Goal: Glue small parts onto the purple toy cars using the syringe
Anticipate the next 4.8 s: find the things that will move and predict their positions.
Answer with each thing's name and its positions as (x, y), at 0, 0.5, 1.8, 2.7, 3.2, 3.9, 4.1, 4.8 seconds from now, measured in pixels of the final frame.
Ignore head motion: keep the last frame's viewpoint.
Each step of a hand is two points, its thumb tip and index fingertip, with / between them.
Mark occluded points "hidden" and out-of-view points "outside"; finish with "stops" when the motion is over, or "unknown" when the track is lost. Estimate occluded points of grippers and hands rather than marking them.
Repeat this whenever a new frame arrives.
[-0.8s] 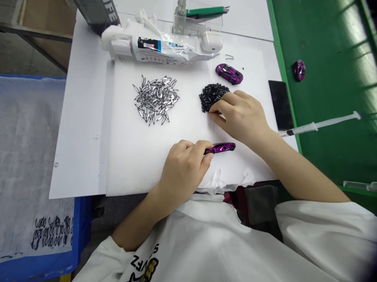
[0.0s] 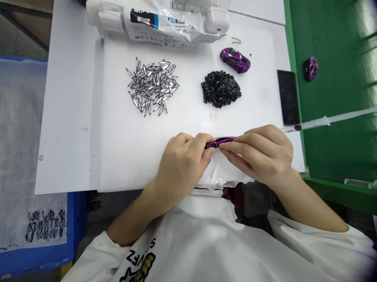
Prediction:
purple toy car: (220, 143) (219, 142) (216, 149) (216, 149) (216, 149) (216, 149) (216, 149) (214, 145)
white wiping tissue: (217, 171) (217, 171) (217, 171) (196, 195) (205, 188) (207, 189) (207, 189) (216, 180)
small black-edged clear window part: hidden hidden hidden hidden (216, 200) (231, 197) (236, 196) (228, 146)
left hand: (210, 148)/(211, 142) (210, 148)/(211, 141) (189, 185)/(185, 173) (200, 203)/(198, 198) (213, 207)/(212, 194) (215, 206)/(209, 204) (216, 201)/(211, 202) (210, 155)/(216, 139)
right hand: (224, 148)/(221, 147) (223, 147)/(220, 148) (161, 111)/(163, 105) (228, 213)/(213, 213) (219, 200)/(218, 199) (221, 199)/(220, 202) (244, 197)/(244, 201) (239, 145)/(234, 143)

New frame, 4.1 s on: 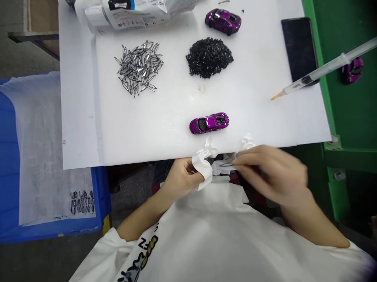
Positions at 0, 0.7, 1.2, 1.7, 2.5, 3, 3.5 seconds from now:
purple toy car: (352, 70) (352, 70) (352, 70) (352, 70) (352, 70) (310, 79) (282, 85)
white wiping tissue: (203, 164) (204, 154) stops
small black-edged clear window part: (227, 164) (211, 111) (213, 113) (211, 118) hidden hidden hidden
left hand: (210, 174)/(206, 175) (196, 124)/(199, 107) (200, 113)/(203, 112) (196, 120)/(200, 119) (199, 126)/(204, 113) (198, 126)/(200, 113) (196, 128)/(202, 115)
right hand: (237, 166)/(233, 167) (221, 107)/(219, 108) (221, 107)/(215, 102) (227, 102)/(218, 98) (248, 112)/(231, 104) unknown

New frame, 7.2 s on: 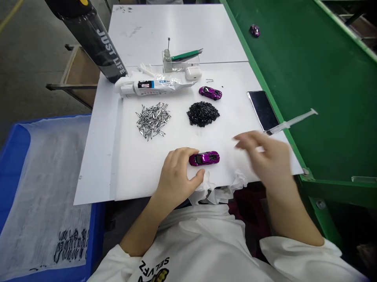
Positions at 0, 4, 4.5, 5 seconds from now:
clear syringe with yellow tip: (287, 124) (268, 143) (286, 115) (286, 115)
left hand: (198, 168)/(197, 153) (197, 158)/(199, 153) stops
right hand: (238, 134)/(233, 140) (227, 153)/(234, 169) (225, 119)/(220, 121) (202, 120)/(202, 126)

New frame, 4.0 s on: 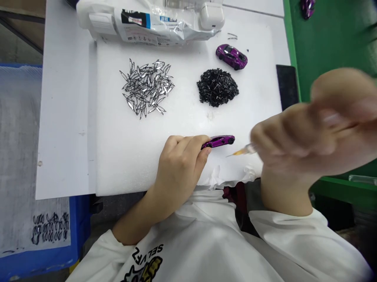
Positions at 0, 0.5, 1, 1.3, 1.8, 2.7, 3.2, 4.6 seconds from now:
clear syringe with yellow tip: (300, 137) (332, 102) stops
purple toy car: (217, 142) (217, 142) (216, 142) (217, 142) (217, 142) (218, 142) (218, 141) (215, 151)
tiny black plastic part: hidden hidden hidden (225, 111) (224, 113) (213, 145) (211, 146) hidden
left hand: (209, 149)/(210, 143) (208, 149)/(210, 142) (208, 150)/(210, 143) (208, 150)/(210, 143) (207, 149)/(210, 142) (209, 149)/(210, 142) (209, 148)/(210, 142) (183, 206)/(186, 207)
right hand: (280, 157)/(257, 169) (259, 98)/(244, 100) (217, 97)/(214, 104) (231, 110)/(229, 112) (226, 111)/(225, 112) (217, 147)/(217, 150) (217, 148)/(216, 149) (169, 110)/(152, 105)

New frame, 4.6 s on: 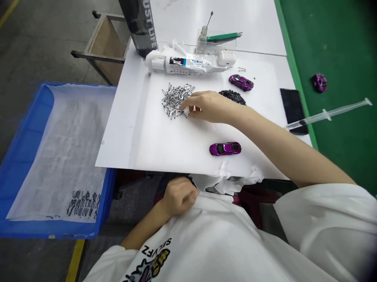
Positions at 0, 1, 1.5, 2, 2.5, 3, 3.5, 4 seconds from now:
small black-edged clear window part: hidden (223, 192) (238, 188) (256, 183) (236, 143) (233, 139) (233, 142) (234, 145)
right hand: (191, 114)/(180, 111) (225, 191)/(222, 191) (230, 191)/(227, 192) (262, 184)/(262, 184) (241, 143)/(240, 143) (242, 137)/(239, 137) (246, 134)/(242, 129) (247, 135)/(241, 132)

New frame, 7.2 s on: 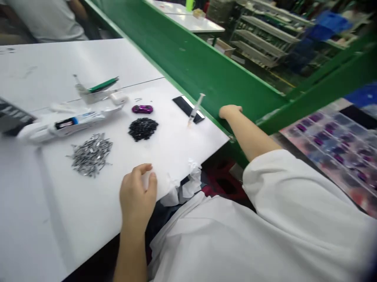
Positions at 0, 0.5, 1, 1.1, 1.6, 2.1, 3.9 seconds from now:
clear syringe with yellow tip: (196, 110) (196, 110) (196, 110) (196, 113) (177, 130) (184, 140) (188, 142)
purple toy car: hidden (173, 162) (159, 163) stops
left hand: (151, 172)/(151, 167) (142, 175)/(149, 169) (156, 175)/(155, 163) (155, 174)/(155, 165) (154, 168)/(153, 163) stops
right hand: (217, 115)/(220, 113) (171, 151)/(175, 149) unknown

